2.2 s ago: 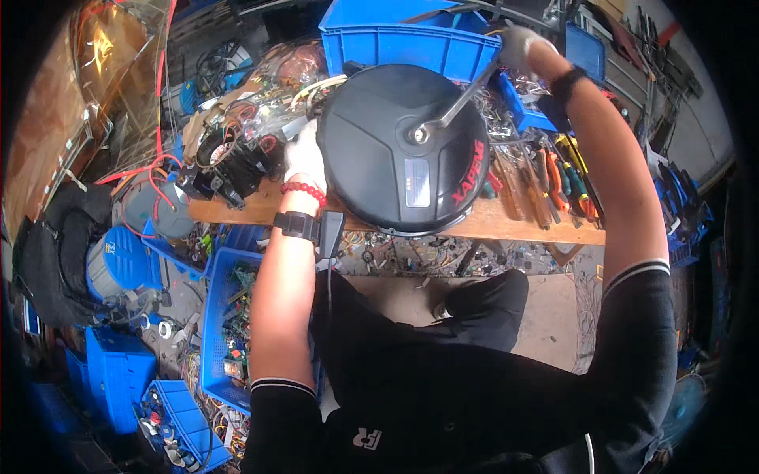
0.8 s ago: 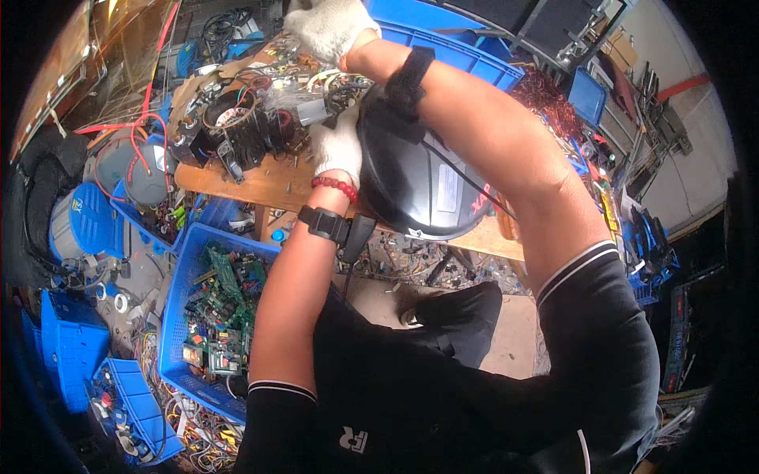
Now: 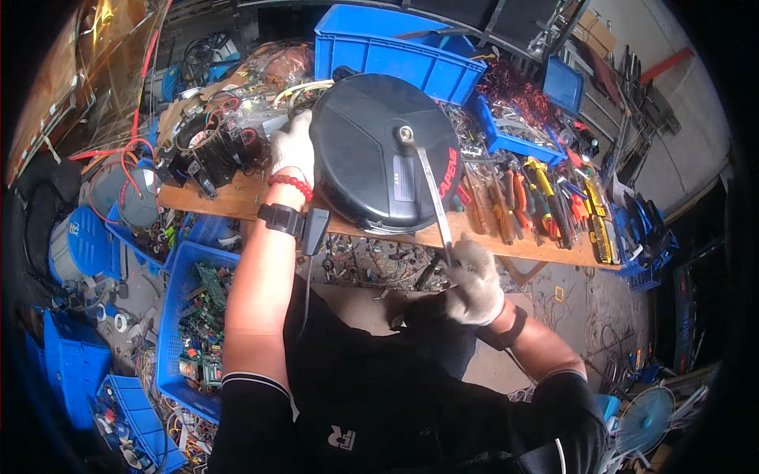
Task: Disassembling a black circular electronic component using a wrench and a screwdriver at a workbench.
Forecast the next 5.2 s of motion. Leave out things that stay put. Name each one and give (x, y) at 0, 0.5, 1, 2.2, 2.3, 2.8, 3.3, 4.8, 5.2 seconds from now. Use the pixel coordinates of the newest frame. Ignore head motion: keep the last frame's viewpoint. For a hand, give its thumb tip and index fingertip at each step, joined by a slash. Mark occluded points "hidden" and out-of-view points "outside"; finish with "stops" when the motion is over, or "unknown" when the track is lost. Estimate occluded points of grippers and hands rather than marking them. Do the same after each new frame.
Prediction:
silver offset ring wrench: (432, 190) (461, 131) (398, 90) (466, 132) (460, 121) (457, 149) (467, 174) (440, 91) (386, 94)
small metal axle nut: (406, 134) (420, 143) (427, 145) (406, 139) (406, 139) (406, 139) (406, 139) (433, 139) (439, 134)
left hand: (309, 109)/(313, 123) (304, 124)/(297, 136) (308, 115)/(285, 137) (307, 122)/(305, 136) (312, 118)/(303, 136) (311, 113)/(296, 118) (312, 112)/(300, 118) (317, 116)/(298, 121) (332, 108)/(311, 110)
right hand: (456, 288)/(449, 270) (505, 127)/(503, 121) (327, 11)/(322, 9) (520, 175)/(515, 182) (518, 166)/(513, 173) (498, 199)/(489, 212) (511, 227)/(511, 214) (438, 31)/(441, 33) (293, 28)/(292, 20)

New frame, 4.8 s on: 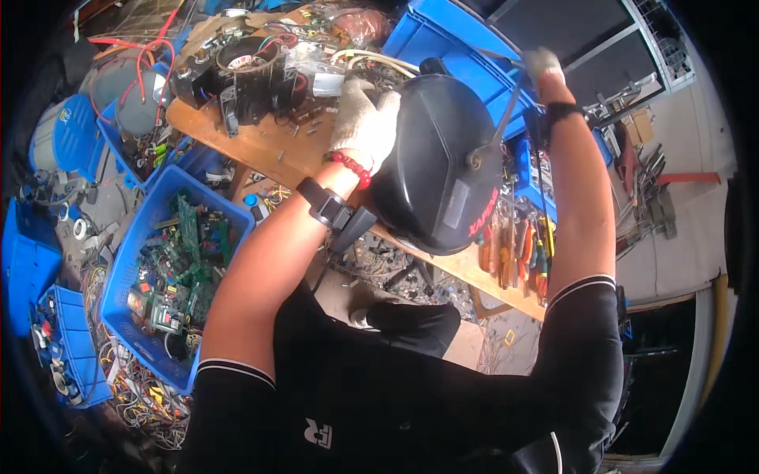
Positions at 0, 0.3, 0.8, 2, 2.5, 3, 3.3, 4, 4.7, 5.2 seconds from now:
round black XAPENG reel housing: (436, 164) (456, 168) (449, 161) (424, 165) (457, 135) (447, 158) (442, 165) (443, 166) (451, 153) (442, 161)
silver offset ring wrench: (504, 121) (474, 108) (485, 224) (485, 100) (484, 188) (504, 219) (516, 182) (510, 117) (499, 208) (554, 261)
small metal axle nut: (473, 160) (489, 162) (495, 164) (472, 152) (474, 149) (478, 145) (472, 151) (480, 154) (473, 152) (465, 149)
left hand: (396, 95)/(368, 88) (414, 93)/(388, 83) (408, 84)/(378, 79) (378, 96)/(353, 94) (407, 84)/(375, 77) (407, 79)/(372, 76) (396, 89)/(370, 86) (396, 93)/(369, 90) (399, 92)/(373, 90) (393, 84)/(381, 84)
right hand: (531, 67)/(532, 70) outside (424, 349)/(428, 331) (475, 22)/(474, 18) (352, 237)/(349, 216) (496, 303)/(508, 281) (545, 221)/(539, 218) (534, 67)/(535, 60) (393, 314)/(377, 288) (492, 309)/(492, 301)

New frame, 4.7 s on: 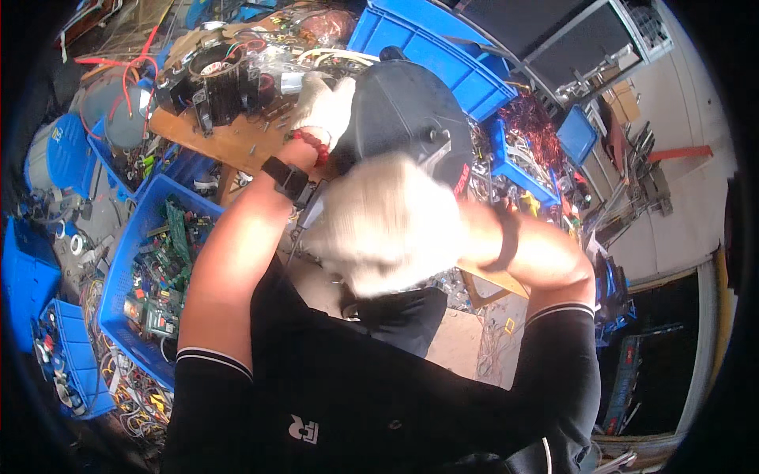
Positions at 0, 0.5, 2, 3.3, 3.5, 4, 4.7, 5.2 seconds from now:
round black XAPENG reel housing: (406, 133) (397, 142) (394, 142) (400, 143) (399, 144) (403, 144) (387, 140) (438, 111)
silver offset ring wrench: (429, 158) (521, 221) hidden hidden hidden hidden hidden hidden
small metal axle nut: (434, 133) (419, 128) hidden hidden hidden hidden hidden hidden
left hand: (347, 83)/(325, 85) (339, 75)/(330, 78) (339, 77)/(318, 78) (344, 77)/(321, 79) (343, 77)/(320, 79) (335, 74)/(334, 85) (342, 107)/(325, 99) (348, 96)/(367, 97)
right hand: (341, 274)/(320, 248) (462, 277)/(461, 268) (422, 134)/(433, 120) (473, 121)/(476, 118) (487, 140)/(489, 136) (479, 173)/(483, 167) (443, 197)/(428, 193) (506, 151)/(488, 143)

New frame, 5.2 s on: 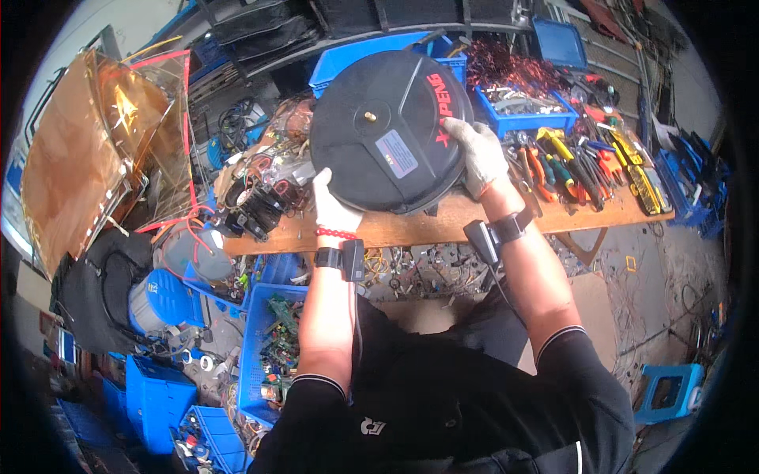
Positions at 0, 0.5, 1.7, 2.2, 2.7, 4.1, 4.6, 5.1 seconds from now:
round black XAPENG reel housing: (389, 130) (387, 136) (325, 182) (345, 170) (363, 165) (364, 170) (349, 171) (363, 164)
left hand: (327, 165)/(347, 154) (357, 174)/(358, 180) (306, 189)/(325, 174) (333, 182)/(339, 172) (352, 192)/(340, 155) (359, 179)/(323, 114) (315, 160)/(284, 129) (304, 174)/(289, 135)
right hand: (448, 120)/(447, 121) (404, 144)/(440, 106) (373, 154)/(396, 138) (381, 141)/(386, 150) (395, 137)/(393, 144) (406, 139)/(404, 146) (397, 144)/(406, 149) (391, 140)/(413, 137)

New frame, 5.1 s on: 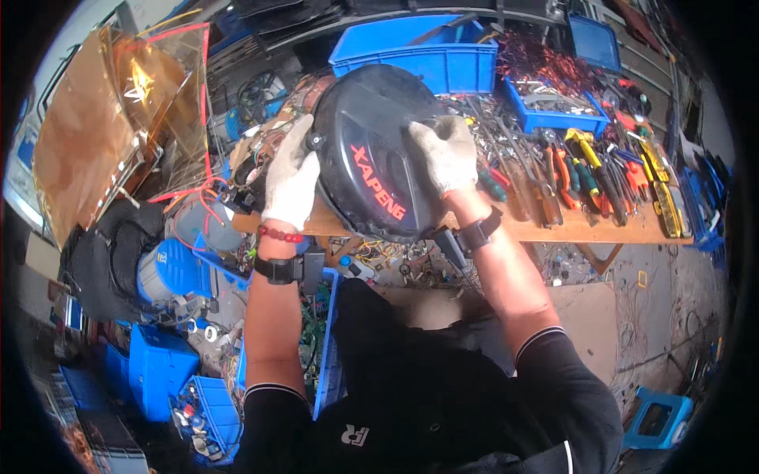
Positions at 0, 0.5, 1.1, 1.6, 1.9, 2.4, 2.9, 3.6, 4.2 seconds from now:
round black XAPENG reel housing: (379, 152) (402, 141) (445, 121) (450, 121) (468, 119) (486, 118) (467, 120) (449, 116) (449, 113)
left hand: (316, 158)/(303, 116) (368, 110)/(351, 75) (424, 84)/(419, 50) (428, 86)/(415, 51) (435, 67)/(402, 41) (429, 117)/(409, 119) (376, 102)/(399, 104) (354, 99)/(352, 85) (347, 86)/(355, 87)
right hand: (411, 129)/(436, 127) (420, 146)/(452, 86) (470, 118)/(482, 71) (488, 115)/(491, 78) (510, 106)/(515, 67) (549, 124)/(555, 109) (537, 126)/(544, 113) (524, 145)/(518, 139) (527, 87)/(522, 81)

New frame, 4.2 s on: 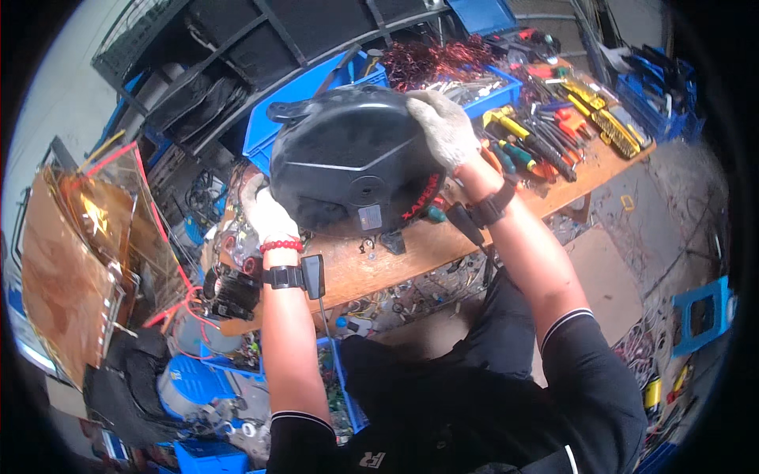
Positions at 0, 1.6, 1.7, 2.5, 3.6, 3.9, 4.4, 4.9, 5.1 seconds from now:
round black XAPENG reel housing: (356, 164) (369, 150) (369, 150) (363, 177) (417, 243) (427, 264) (401, 259) (348, 237) (333, 231)
left hand: (260, 178)/(268, 174) (255, 135)/(267, 123) (255, 134)/(267, 122) (263, 212)/(270, 192) (372, 325)/(335, 284) (402, 357)/(373, 324) (365, 352)/(331, 307) (313, 318)/(289, 297) (284, 311)/(238, 255)
right hand: (414, 103)/(410, 97) (422, 66)/(430, 85) (421, 65)/(430, 84) (445, 88)/(435, 94) (506, 141)/(484, 137) (540, 174)/(505, 164) (497, 165)/(474, 154) (372, 141)/(381, 141) (321, 135)/(341, 132)

